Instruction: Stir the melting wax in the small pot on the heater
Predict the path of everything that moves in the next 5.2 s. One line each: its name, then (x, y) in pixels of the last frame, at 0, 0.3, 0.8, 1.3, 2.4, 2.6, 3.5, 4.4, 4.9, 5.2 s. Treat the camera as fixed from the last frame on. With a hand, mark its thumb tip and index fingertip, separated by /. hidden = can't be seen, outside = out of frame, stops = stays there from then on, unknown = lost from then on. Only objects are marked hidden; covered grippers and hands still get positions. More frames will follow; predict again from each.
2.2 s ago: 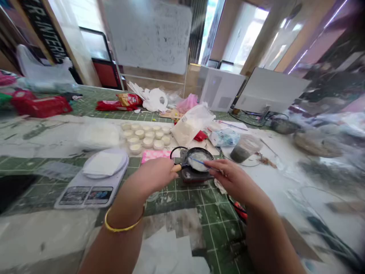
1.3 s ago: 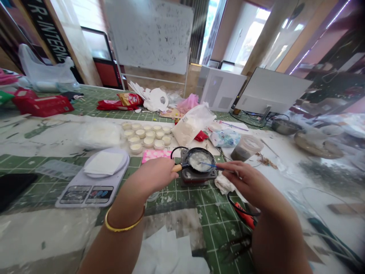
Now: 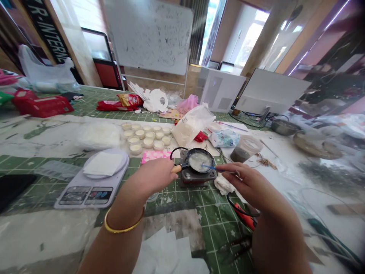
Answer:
thin blue stirring stick: (213, 167) (214, 170) (210, 166) (217, 161) (218, 163) (213, 173) (217, 164) (217, 160) (204, 165) (216, 161)
right hand: (225, 173)/(216, 166) (225, 171)/(217, 166) (221, 173)/(212, 167) (221, 168)/(212, 162) (226, 172)/(217, 166) (225, 176)/(215, 170) (227, 171)/(219, 166) (223, 166)/(215, 161) (216, 169)/(207, 163) (223, 168)/(215, 164)

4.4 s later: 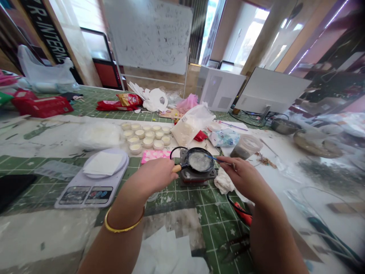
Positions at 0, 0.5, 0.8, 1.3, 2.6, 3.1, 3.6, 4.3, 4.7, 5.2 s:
thin blue stirring stick: (217, 160) (203, 165) (216, 161) (211, 169) (216, 164) (222, 159) (215, 163) (214, 165) (206, 173) (230, 162)
left hand: (177, 175)/(170, 177) (178, 175)/(170, 178) (178, 175)/(170, 177) (184, 168)/(171, 174) (165, 144)/(165, 153) (186, 171)/(175, 181) (183, 166)/(175, 174) (182, 167)/(177, 173) (182, 168)/(175, 176) (182, 168)/(172, 178)
right hand: (222, 165)/(215, 161) (215, 169)/(207, 162) (222, 168)/(215, 164) (221, 172)/(213, 167) (221, 162)/(216, 163) (224, 158)/(220, 161) (225, 159)/(220, 165) (223, 161)/(218, 163) (216, 182)/(206, 176) (234, 160)/(231, 161)

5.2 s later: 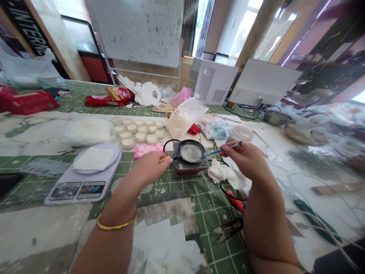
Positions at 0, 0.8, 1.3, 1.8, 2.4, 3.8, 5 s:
thin blue stirring stick: (220, 151) (215, 139) (210, 130) (215, 136) (217, 139) (217, 148) (212, 147)
right hand: (223, 148)/(221, 150) (218, 135)/(216, 138) (211, 124)/(211, 132) (215, 128)/(216, 137) (219, 132)/(219, 141) (218, 144)/(217, 152) (211, 144)/(210, 146)

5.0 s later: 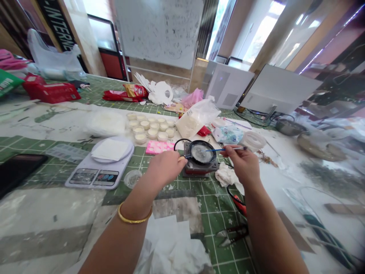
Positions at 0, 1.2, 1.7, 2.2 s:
thin blue stirring stick: (225, 149) (226, 146) (230, 139) (227, 148)
right hand: (225, 146)/(222, 148) (230, 138)/(232, 147) (232, 132)/(235, 144) (226, 141)/(230, 152)

